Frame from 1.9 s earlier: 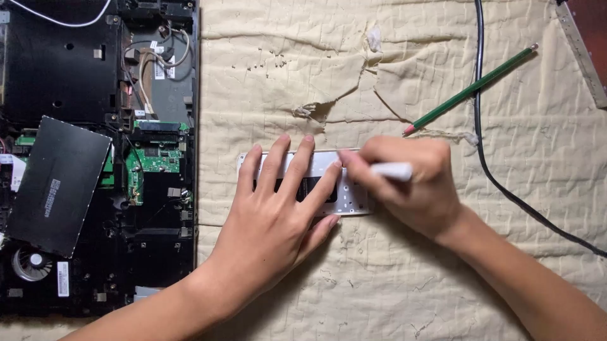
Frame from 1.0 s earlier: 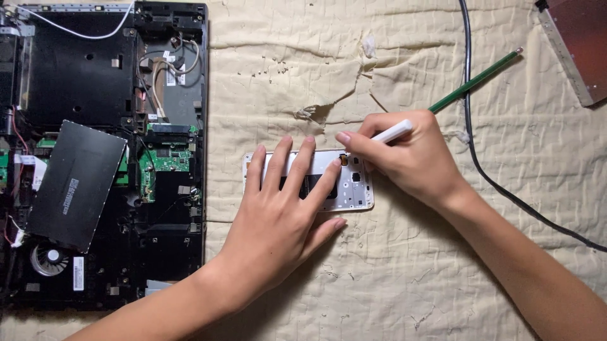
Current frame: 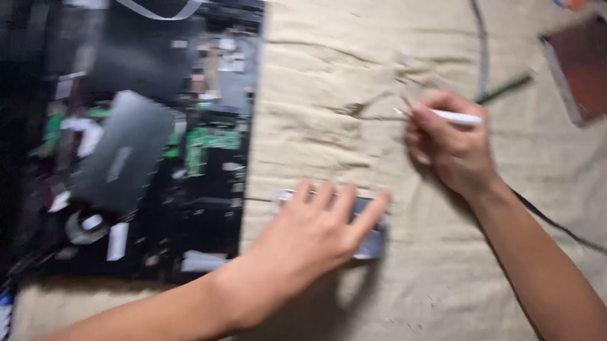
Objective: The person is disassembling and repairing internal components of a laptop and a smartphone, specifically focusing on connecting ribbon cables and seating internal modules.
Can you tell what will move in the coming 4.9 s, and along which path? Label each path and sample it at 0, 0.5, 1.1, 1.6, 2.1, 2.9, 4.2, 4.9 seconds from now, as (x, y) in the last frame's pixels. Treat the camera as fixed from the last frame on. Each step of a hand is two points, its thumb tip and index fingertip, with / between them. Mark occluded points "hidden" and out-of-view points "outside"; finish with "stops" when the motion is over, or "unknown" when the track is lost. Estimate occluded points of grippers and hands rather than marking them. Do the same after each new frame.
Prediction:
white Samsung smartphone with back removed: (334, 224) (157, 107) (122, 114) (123, 105) stops
small white screwdriver: (442, 117) (537, 52) (587, 53) outside (414, 115) (395, 136) (418, 121) (424, 131)
silver laptop optical drive: (579, 68) hidden hidden (584, 45) (354, 159) (342, 175) (351, 164) (360, 171)
perforated metal drive cover plate: hidden hidden hidden hidden hidden (293, 190) (301, 168) (312, 172)
left hand: (351, 219)/(383, 192) (176, 142)/(126, 50) (162, 104)/(75, 73) (184, 94)/(108, 35) (292, 167)/(276, 132) (294, 168)/(276, 187) (275, 145)/(263, 175) (322, 203)/(316, 115)
right hand: (418, 110)/(418, 115) (490, 41)/(490, 36) unknown

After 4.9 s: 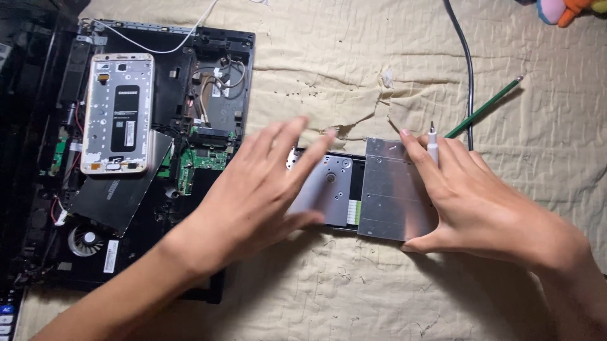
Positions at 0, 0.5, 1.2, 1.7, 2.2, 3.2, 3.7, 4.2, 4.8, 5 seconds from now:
small white screwdriver: (432, 152) (430, 151) (429, 153) (428, 151) (460, 186) (393, 184) (391, 183) stops
perforated metal drive cover plate: (316, 189) (315, 189) (318, 192) (289, 164) (144, 126) stops
left hand: (324, 221)/(323, 131) (307, 233)/(325, 158) (292, 217)/(319, 177) (260, 211)/(278, 140) (208, 193)/(192, 116) (354, 284)/(350, 206) (349, 276)/(348, 205) (343, 272)/(344, 209) (348, 265)/(343, 213) (349, 260)/(344, 213)
right hand: (403, 252)/(400, 132) (402, 250)/(398, 132) (399, 253)/(397, 133) (397, 253)/(398, 132) (417, 197)/(410, 145) (374, 190)/(390, 179) (389, 170)/(389, 187) (383, 170)/(385, 184) (380, 172)/(384, 184) (372, 180)/(385, 187)

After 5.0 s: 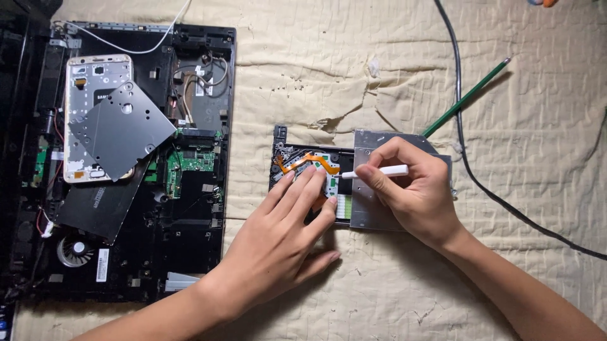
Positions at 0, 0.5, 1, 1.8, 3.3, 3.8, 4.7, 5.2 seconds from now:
small white screwdriver: (374, 172) (363, 158) (365, 157) hidden (333, 150) (334, 146) stops
left hand: (340, 251)/(333, 204) (337, 252)/(331, 204) (336, 258)/(330, 203) (335, 255)/(330, 205) (336, 251)/(330, 205) (333, 251)/(330, 205) (329, 249)/(329, 206) (327, 250)/(325, 210)
right hand: (359, 169)/(373, 175) (351, 155)/(355, 158) (351, 158)/(356, 150) (323, 152)/(329, 144) (330, 157)/(336, 148) (316, 149)/(315, 133) (312, 153)/(308, 128) (315, 148)/(307, 118)

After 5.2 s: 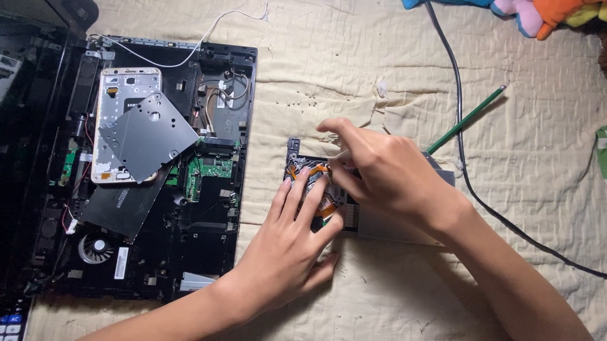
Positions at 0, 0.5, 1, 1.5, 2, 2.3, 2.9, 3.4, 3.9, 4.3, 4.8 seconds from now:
small white screwdriver: (343, 156) (350, 158) (357, 154) (356, 156) (355, 156) (356, 156) (357, 156) (357, 156) (357, 156) (357, 156) (365, 162)
right hand: (329, 160)/(323, 131) (330, 156)/(333, 144) (340, 152)/(345, 136) (341, 153)/(343, 138) (340, 153)/(343, 139) (341, 153)/(343, 139) (341, 153)/(343, 138) (341, 153)/(344, 138) (342, 154)/(345, 139) (342, 154)/(344, 139) (349, 155)/(347, 149)

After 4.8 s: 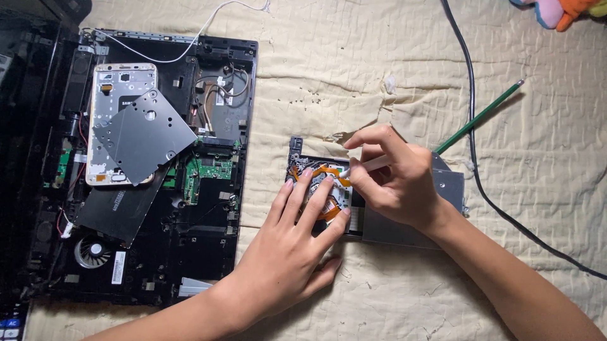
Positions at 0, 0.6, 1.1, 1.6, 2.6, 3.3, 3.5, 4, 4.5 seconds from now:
small white screwdriver: (370, 166) hidden hidden hidden hidden hidden (352, 185) hidden hidden
right hand: (352, 158)/(350, 152) (330, 186)/(322, 174) (335, 192)/(322, 175) (341, 184)/(334, 178) (350, 193)/(326, 177) (344, 185)/(336, 175) (348, 186)/(334, 170) (355, 183)/(342, 168) (351, 187)/(337, 175)

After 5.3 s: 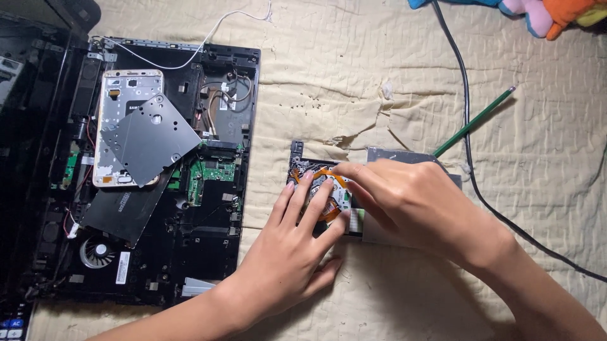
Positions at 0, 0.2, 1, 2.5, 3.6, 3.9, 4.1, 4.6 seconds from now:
small white screwdriver: hidden (359, 185) (361, 186) (362, 199) (348, 196) (341, 195) (357, 200) (355, 197)
right hand: (352, 188)/(343, 175) (346, 189)/(349, 174) (353, 186)/(343, 170) (353, 205)/(343, 187) (351, 202)/(336, 191) (348, 202)/(345, 195) (347, 203)/(333, 182) (345, 202)/(341, 186)

